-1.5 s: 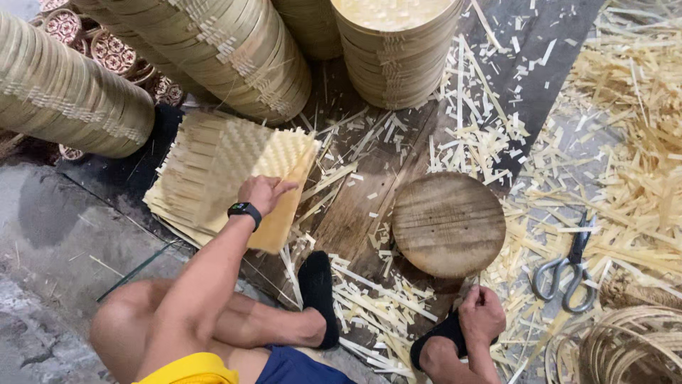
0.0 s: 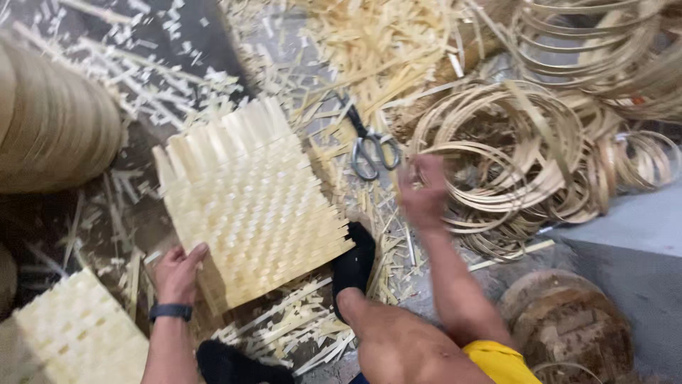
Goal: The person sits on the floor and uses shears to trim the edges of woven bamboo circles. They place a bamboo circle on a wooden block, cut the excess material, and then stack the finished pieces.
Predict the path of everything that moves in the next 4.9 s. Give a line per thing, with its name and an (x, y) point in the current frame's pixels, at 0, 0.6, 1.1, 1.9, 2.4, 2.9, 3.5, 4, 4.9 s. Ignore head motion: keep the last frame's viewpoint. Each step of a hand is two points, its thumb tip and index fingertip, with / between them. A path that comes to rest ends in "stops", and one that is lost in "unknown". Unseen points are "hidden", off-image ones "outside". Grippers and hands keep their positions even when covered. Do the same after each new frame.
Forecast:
woven bamboo mat: (254, 208) (233, 209) stops
thin bamboo hoop: hidden (508, 174) (252, 189) (186, 178) (270, 321) (247, 296) (240, 241) (227, 207) (257, 210)
left hand: (205, 247)/(193, 246) (183, 210)/(164, 192) (114, 212)/(141, 209) (112, 258)/(147, 232) (139, 232)/(189, 286) (128, 238)/(181, 243) (125, 228)/(146, 246) (129, 238)/(146, 229) (198, 231)/(196, 230)
right hand: (402, 168)/(412, 160) (645, 71)/(610, 77) (341, 101)/(320, 121) (302, 147)/(286, 143) (196, 281)/(188, 275) (208, 246)/(206, 215) (302, 158)/(304, 184) (301, 177)/(301, 169) (303, 186)/(307, 177)

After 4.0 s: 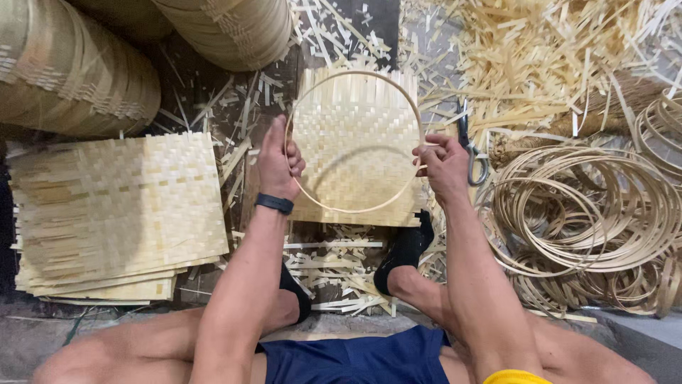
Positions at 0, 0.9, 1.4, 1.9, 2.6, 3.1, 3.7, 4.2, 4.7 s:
woven bamboo mat: (357, 147) (357, 147) (357, 147) (357, 147) (367, 132) (362, 155) (355, 157) (357, 97) (364, 134)
thin bamboo hoop: (355, 142) (354, 166) (349, 166) (350, 169) (363, 154) (361, 167) (349, 165) (347, 112) (357, 148)
round wooden block: hidden hidden hidden hidden hidden hidden hidden (348, 117) (358, 148)
left hand: (279, 127)/(290, 128) (298, 161)/(295, 160) (298, 163)/(291, 158) (301, 165)/(295, 161) (360, 106)/(359, 103) (359, 110)/(354, 119) (325, 110)/(314, 124) (341, 101)/(320, 86) (356, 192)/(343, 148)
right hand: (421, 147)/(423, 142) (404, 163)/(409, 158) (401, 161)/(406, 159) (398, 163)/(405, 155) (341, 190)/(344, 164) (379, 112)/(378, 112) (389, 112)/(384, 132) (481, 131)/(483, 131) (450, 181)/(463, 175)

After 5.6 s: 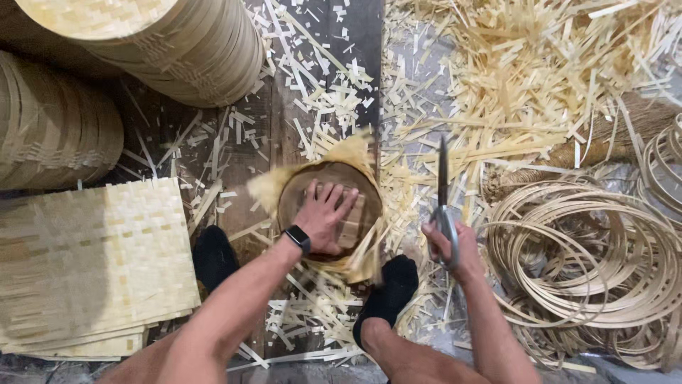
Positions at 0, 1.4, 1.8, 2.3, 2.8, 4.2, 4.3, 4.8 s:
woven bamboo mat: (325, 205) (320, 215) (326, 211) (335, 212) (332, 217) (330, 222) stops
thin bamboo hoop: (329, 209) (323, 215) (329, 213) (335, 216) (332, 220) (330, 225) (333, 224) (327, 222)
round wooden block: (331, 211) (325, 215) (330, 213) (335, 216) (333, 220) stops
metal shears: (444, 211) (402, 226) (400, 208) (396, 200) (413, 219) (382, 185) (382, 185) (389, 193)
left hand: (342, 256)/(354, 185) (362, 229)/(305, 184) (361, 238)/(316, 182) (355, 251)/(330, 184) (349, 253)/(332, 186) (366, 239)/(328, 192) (365, 242)/(336, 192) (348, 260)/(348, 203)
right hand: (427, 231)/(432, 232) (404, 241)/(427, 231) (403, 221)/(425, 211) (411, 213)/(428, 208) (421, 213)/(426, 203) (409, 205)/(420, 191) (415, 207)/(421, 194) (405, 201)/(417, 196)

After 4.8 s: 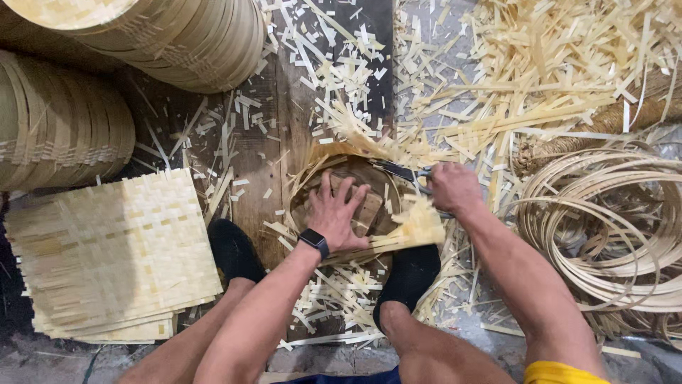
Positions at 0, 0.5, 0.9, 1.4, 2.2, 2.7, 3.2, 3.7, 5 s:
woven bamboo mat: (344, 203) (343, 208) (340, 211) (340, 208) (342, 208) (351, 209) (355, 213) (349, 216) (345, 194)
metal shears: (410, 175) (423, 183) (409, 181) (419, 184) (415, 171) (478, 168) stops
left hand: (367, 245)/(366, 186) (379, 221)/(339, 169) (381, 231)/(347, 175) (362, 248)/(369, 192) (365, 246)/(359, 176) (346, 159)/(340, 155) (349, 154)/(342, 149) (305, 197)/(302, 192) (322, 236)/(323, 236)
right hand: (426, 183)/(440, 176) (435, 188)/(447, 184) (418, 188)/(438, 182) (420, 185)/(435, 178) (434, 180)/(444, 175) (426, 200)/(440, 196) (396, 216)/(407, 216) (462, 178)/(456, 184) (383, 229)/(409, 197)

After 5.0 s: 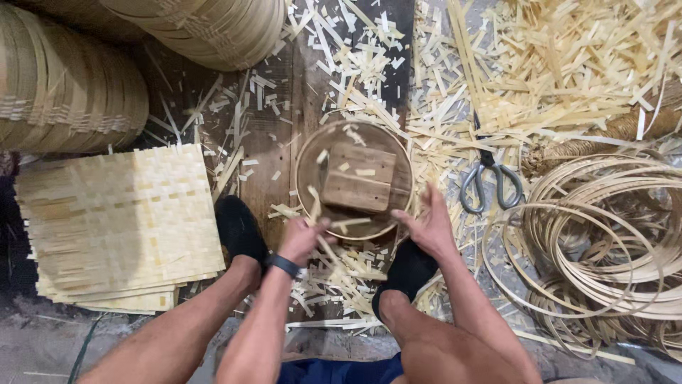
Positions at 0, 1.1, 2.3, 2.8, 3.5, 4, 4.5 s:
woven bamboo mat: (354, 179) (297, 131) (396, 129) outside outside outside hidden
thin bamboo hoop: (354, 179) (297, 131) (396, 129) outside outside outside hidden
round wooden block: (357, 179) (416, 194) (327, 201) (327, 201) (327, 201) (327, 201) hidden
woven bamboo mat: (119, 222) (119, 222) (119, 222) (119, 222) (119, 222) (108, 209) (363, 176)
left hand: (328, 220)/(329, 221) (240, 115)/(245, 109) (352, 189)/(365, 175) outside (201, 109)/(141, 76) (177, 192)/(156, 180) (352, 248)/(375, 225)
right hand: (391, 217)/(419, 186) (443, 210)/(422, 189) (407, 229)/(410, 224) (405, 224)/(406, 220) (403, 223)/(406, 219) (400, 222)/(406, 218) (439, 193)/(425, 187)

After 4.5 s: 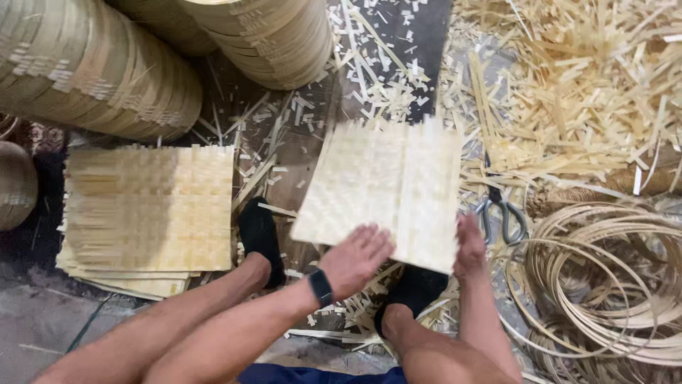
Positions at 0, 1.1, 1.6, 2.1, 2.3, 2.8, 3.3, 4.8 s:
woven bamboo mat: (382, 194) (385, 175) stops
thin bamboo hoop: hidden (579, 288) (603, 219) (451, 312) (441, 297) (414, 266) (395, 195) (385, 176)
left hand: (366, 256)/(389, 236) (333, 178)/(309, 157) (459, 159)/(473, 156) (397, 174)/(398, 204) (397, 140)/(384, 209) (364, 144)/(363, 191) (312, 107)/(311, 136) (334, 169)/(329, 164)
right hand: (446, 220)/(434, 214) (626, 282)/(643, 285) (536, 293)/(550, 285) (430, 206)/(453, 194) (400, 210)/(423, 205) (408, 181)/(424, 168) (524, 153)/(490, 164) (440, 181)/(448, 177)

